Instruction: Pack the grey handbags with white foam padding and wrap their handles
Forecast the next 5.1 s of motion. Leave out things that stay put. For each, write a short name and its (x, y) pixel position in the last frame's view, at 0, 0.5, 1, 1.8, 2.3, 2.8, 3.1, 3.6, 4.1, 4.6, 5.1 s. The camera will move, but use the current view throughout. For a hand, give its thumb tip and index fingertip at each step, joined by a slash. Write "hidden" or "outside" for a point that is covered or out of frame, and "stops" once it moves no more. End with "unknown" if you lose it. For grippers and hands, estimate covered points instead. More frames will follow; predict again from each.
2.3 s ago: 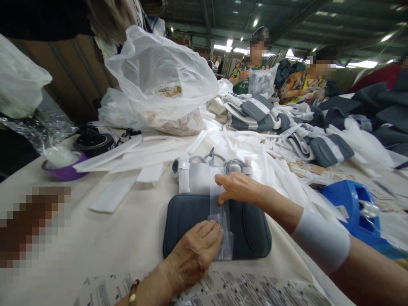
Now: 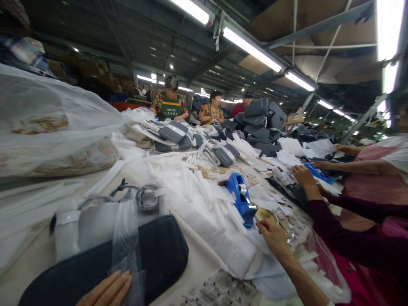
grey handbag with wrapped straps: hidden (120, 265) (116, 266) (116, 265) (117, 263) (122, 261) (126, 276) (124, 276) (120, 280) (118, 284) (119, 280)
piece of clear tape: (256, 221) (205, 239) (115, 271) (117, 270) hidden hidden hidden hidden hidden hidden hidden
right hand: (259, 224)/(259, 230) (209, 278)/(212, 294) (125, 271)/(135, 276) (120, 258)/(123, 244) outside/(101, 302) (179, 238)/(183, 221) (180, 258)/(182, 236) (181, 266)/(179, 242) (180, 263)/(181, 242) (180, 249)/(182, 231) (77, 205)/(84, 209)

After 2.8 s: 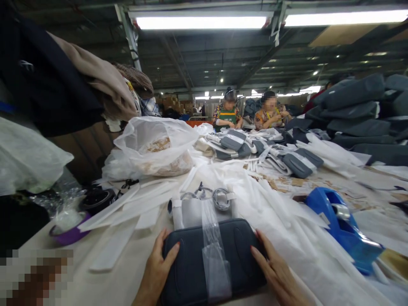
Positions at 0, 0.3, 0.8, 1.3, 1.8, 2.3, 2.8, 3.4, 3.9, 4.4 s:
grey handbag with wrapped straps: (210, 248) (213, 261) (213, 261) (213, 262) (212, 265) (211, 263) (209, 263) (210, 264) (212, 267) (212, 270)
left hand: (175, 243)/(166, 230) (171, 244)/(169, 239) (181, 217)/(176, 215) (181, 217)/(185, 221) (184, 216)/(180, 221) (188, 217)/(185, 216) (193, 216)/(193, 215) (195, 216)/(191, 221) (198, 213)/(195, 222) (196, 218)/(193, 223)
right hand: (257, 247)/(256, 231) (259, 269)/(256, 246) (260, 278)/(255, 251) (260, 274)/(256, 252) (260, 258)/(259, 241) (185, 197)/(187, 200) (176, 205)/(182, 203) stops

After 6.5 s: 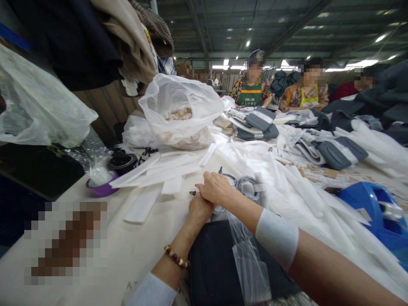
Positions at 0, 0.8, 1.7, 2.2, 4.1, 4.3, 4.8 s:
grey handbag with wrapped straps: (238, 243) (240, 246) (240, 245) (241, 246) (239, 239) (222, 245) (219, 236)
left hand: (216, 196)/(211, 197) (214, 204)/(212, 201) unknown
right hand: (198, 185)/(205, 180) (203, 182)/(205, 179) (202, 188)/(203, 184) (201, 184)/(204, 182) (277, 215)/(269, 218) (270, 224)/(269, 240) (252, 192)/(253, 190)

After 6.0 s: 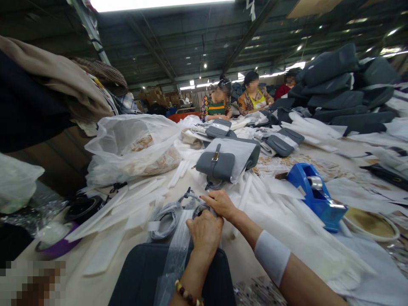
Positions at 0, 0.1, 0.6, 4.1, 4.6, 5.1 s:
grey handbag with wrapped straps: (175, 265) (177, 265) (177, 266) (193, 266) stops
brown and white hang tag with string: hidden hidden hidden (263, 166) (270, 164) (271, 185)
left hand: (215, 214)/(210, 220) (215, 217)/(210, 222) (216, 223)/(209, 227) unknown
right hand: (201, 197)/(211, 205) (203, 195)/(211, 203) (203, 195)/(209, 200) (266, 154)/(264, 155) (275, 147)/(272, 149) (275, 171)/(264, 159)

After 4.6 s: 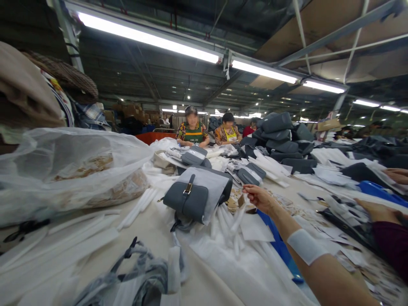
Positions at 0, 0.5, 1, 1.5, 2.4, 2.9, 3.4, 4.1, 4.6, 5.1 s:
brown and white hang tag with string: (241, 201) (243, 235) (218, 293) outside outside outside hidden hidden outside (167, 244)
right hand: (245, 183)/(242, 185) (247, 218)/(237, 201) (240, 271)/(221, 243) (214, 304)/(202, 272) outside outside outside outside (180, 290)/outside (149, 243)/(155, 246)

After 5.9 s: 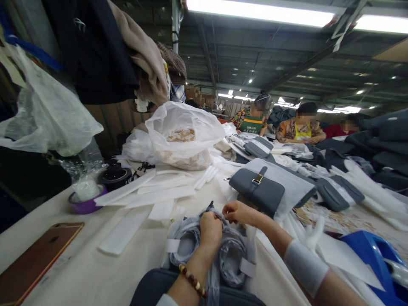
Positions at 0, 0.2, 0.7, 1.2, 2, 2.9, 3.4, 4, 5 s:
grey handbag with wrapped straps: (205, 285) (205, 285) (205, 285) (205, 285) (205, 285) (205, 285) (205, 285) (205, 285) (209, 305)
brown and white hang tag with string: (241, 218) (242, 218) (245, 217) (230, 207) (228, 213) (223, 215) (234, 195) (243, 199) (225, 218)
left hand: (222, 215)/(222, 221) (219, 221)/(223, 225) (223, 215)/(224, 216) (221, 213)/(220, 205) (224, 213)/(223, 208) (218, 220)/(218, 205) (217, 221)/(219, 202) (227, 219)/(227, 212) (175, 273)/(176, 250)
right hand: (220, 216)/(222, 218) (224, 218)/(226, 217) (225, 213)/(228, 210) (231, 208)/(226, 207) (225, 215)/(222, 217) (235, 215)/(226, 216) (226, 207)/(221, 206) (240, 201)/(242, 209) (257, 298)/(249, 274)

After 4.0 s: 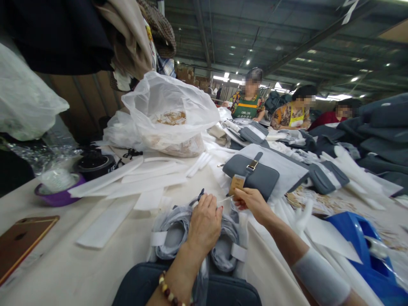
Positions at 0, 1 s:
grey handbag with wrapped straps: (194, 276) (202, 295)
brown and white hang tag with string: (237, 185) (218, 206)
left hand: (219, 207)/(220, 199) (162, 266)/(166, 240)
right hand: (234, 188)/(236, 196) (249, 281)/(241, 257)

